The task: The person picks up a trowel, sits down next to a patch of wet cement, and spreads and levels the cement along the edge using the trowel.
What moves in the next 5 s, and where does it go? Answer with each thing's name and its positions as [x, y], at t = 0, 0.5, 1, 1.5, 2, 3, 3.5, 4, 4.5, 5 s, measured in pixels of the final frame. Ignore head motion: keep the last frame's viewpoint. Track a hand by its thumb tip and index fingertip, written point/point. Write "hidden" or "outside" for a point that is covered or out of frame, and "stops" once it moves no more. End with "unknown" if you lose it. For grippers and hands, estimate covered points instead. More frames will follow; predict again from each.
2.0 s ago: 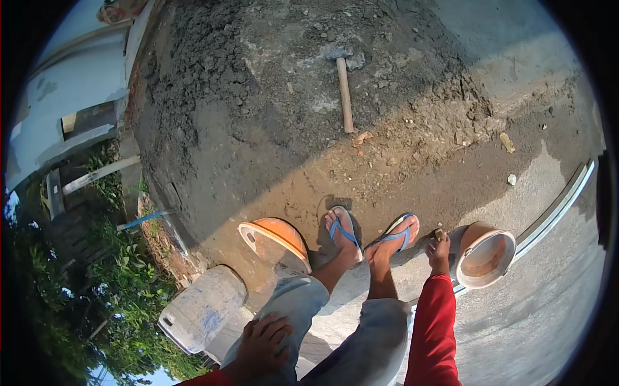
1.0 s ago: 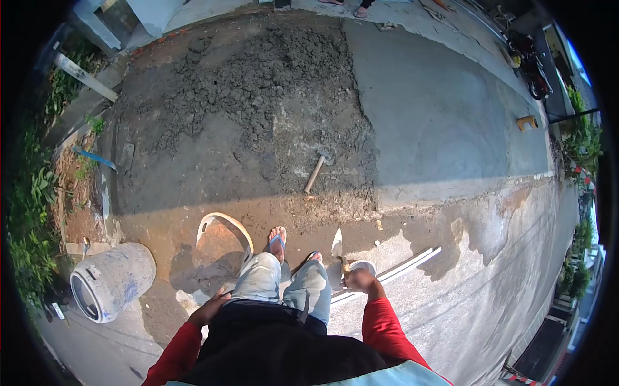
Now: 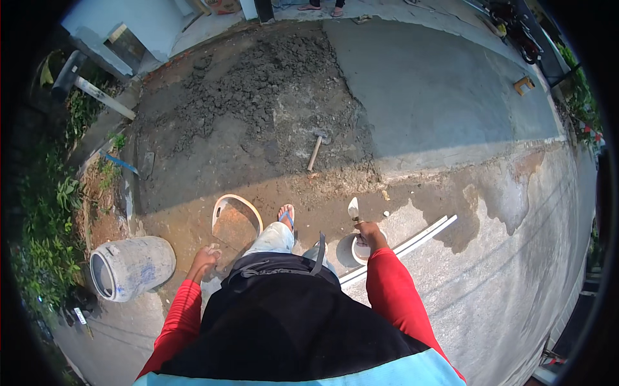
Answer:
metal trowel with wooden handle: [355, 213] [314, 218] [309, 215] [329, 220] [330, 226] [332, 236] [341, 251] [336, 251] [318, 160] [327, 84]
left hand: [220, 252]/[220, 249] [251, 316]/[251, 314] [241, 299]/[244, 292] [232, 244]/[227, 239] [230, 241]/[225, 235] [224, 202]/[228, 205] [134, 91]/[135, 92] [232, 271]/[234, 274] [191, 181]/[193, 181] [231, 109]/[238, 122]
right hand: [355, 223]/[357, 229] [321, 227]/[327, 230] [316, 223]/[323, 227] [334, 231]/[340, 235] [336, 253]/[342, 254] [336, 252]/[340, 253] [339, 259]/[344, 262] [333, 262]/[338, 265] [322, 180]/[326, 183] [325, 90]/[329, 100]

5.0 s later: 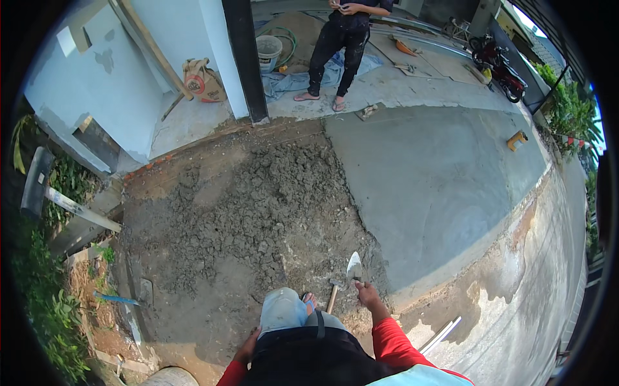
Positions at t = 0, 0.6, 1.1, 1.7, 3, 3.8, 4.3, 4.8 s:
metal trowel with wooden handle: [355, 269] [367, 239] [345, 158] [350, 130] hidden [268, 65] [273, 110] [305, 125]
left hand: [259, 327]/[266, 327] [270, 263]/[286, 273] [288, 227]/[277, 244] [320, 174]/[309, 194] [278, 104]/[280, 106] [302, 73]/[308, 82] [300, 73]/[310, 80] [318, 76]/[328, 79]
right hand: [355, 281]/[358, 288] [364, 247]/[370, 254] [345, 167]/[353, 168] [355, 137]/[360, 137] [288, 63]/[293, 63] [266, 59]/[264, 57] [269, 103]/[262, 110] [298, 125]/[295, 130]

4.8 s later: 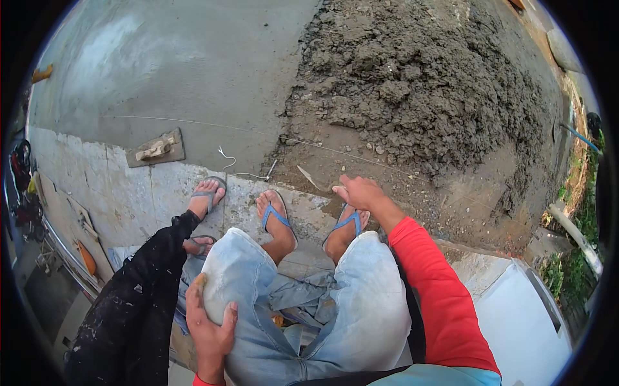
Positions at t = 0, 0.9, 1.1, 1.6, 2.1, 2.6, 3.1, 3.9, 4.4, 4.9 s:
metal trowel with wooden handle: [317, 183] [326, 178] [345, 174] [361, 178] [358, 186] [407, 203] [429, 204] [349, 166] [398, 175] [395, 186]
left hand: [234, 306]/[204, 279] [249, 273]/[213, 237] [243, 287]/[209, 249] [237, 283]/[203, 243] [232, 286]/[199, 246] [235, 286]/[208, 257] [238, 284]/[207, 252] [238, 289]/[203, 254] [240, 288]/[206, 252] [238, 276]/[209, 245]
right hand: [336, 189]/[346, 184] [341, 184]/[351, 178] [362, 183]/[372, 179] [377, 190]/[388, 185] [373, 194]/[384, 190] [421, 212]/[431, 208] [438, 217]/[449, 215] [362, 173]/[374, 167] [407, 188]/[417, 186] [406, 200]/[417, 198]

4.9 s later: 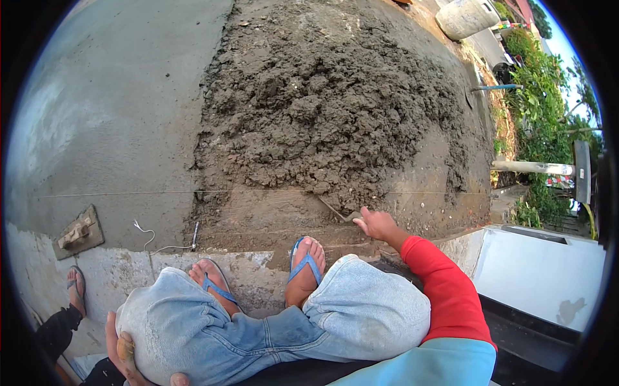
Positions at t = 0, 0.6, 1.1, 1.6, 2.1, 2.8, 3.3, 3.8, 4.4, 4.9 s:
metal trowel with wooden handle: [339, 213] [340, 226] [401, 211] [367, 193] [370, 211] [358, 118] [326, 132] [302, 149] [298, 118] [282, 91]
left hand: [182, 371]/[125, 330] [183, 359]/[132, 320] [175, 356]/[126, 318] [176, 362]/[122, 318] [183, 349]/[130, 300] [164, 335]/[117, 293] [165, 349]/[116, 309] [167, 348]/[119, 304] [161, 348]/[113, 310] [167, 361]/[121, 325]
right hand: [356, 222]/[367, 215] [353, 229]/[363, 220] [411, 217]/[420, 212] [378, 207]/[390, 203] [384, 222]/[394, 220] [371, 151]/[374, 147] [363, 155]/[365, 155] [340, 164]/[340, 162] [328, 136]/[328, 134] [304, 113]/[303, 108]

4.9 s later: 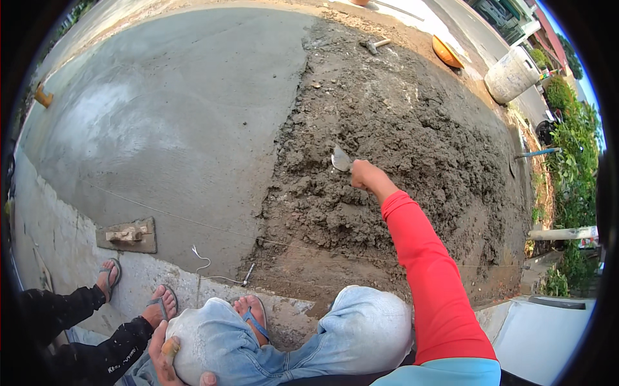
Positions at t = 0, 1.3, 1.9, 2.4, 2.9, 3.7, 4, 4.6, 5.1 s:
metal trowel with wooden handle: [342, 161] [301, 154] [328, 196] [311, 197] [321, 233] [370, 221] [363, 250] [345, 228] [326, 223]
left hand: [214, 370]/[175, 334] outside/[166, 355] [209, 379]/[166, 343] [210, 384]/[170, 345] [207, 381]/[169, 339] [209, 381]/[171, 338] [209, 383]/[173, 337] [203, 376]/[168, 332] [202, 373]/[167, 333]
right hand: [360, 185]/[359, 179] [329, 184]/[330, 182] [345, 229]/[347, 224] [331, 220]/[334, 218] [341, 263]/[343, 251] [401, 234]/[408, 238] [380, 268]/[385, 264] [371, 246]/[376, 245] [360, 236]/[365, 235]

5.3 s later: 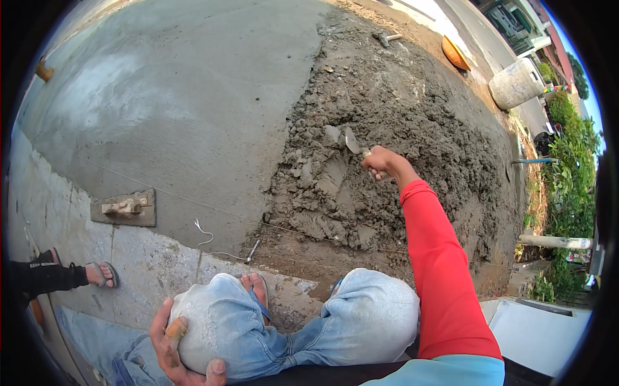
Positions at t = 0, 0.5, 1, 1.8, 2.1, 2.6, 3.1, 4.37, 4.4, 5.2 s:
metal trowel with wooden handle: [354, 145] [306, 177] [307, 205] [350, 223] [382, 219] [400, 222] [418, 226] [345, 261] [343, 262] [300, 239]
left hand: [222, 368]/[178, 319] [234, 374]/[186, 329] [216, 374]/[171, 326] [224, 376]/[184, 322] [218, 365]/[177, 313] [174, 253]/[182, 249] [259, 263]/[247, 256] [248, 256]/[239, 248] [246, 256]/[238, 249] [225, 234]/[223, 225]
right hand: [368, 168]/[371, 169] [333, 195]/[334, 194] [328, 232]/[333, 230] [366, 252]/[369, 252] [396, 241]/[403, 240] [396, 227]/[400, 227] [407, 230]/[410, 233] [348, 278]/[349, 284] [340, 281]/[342, 287] [300, 273]/[305, 264]

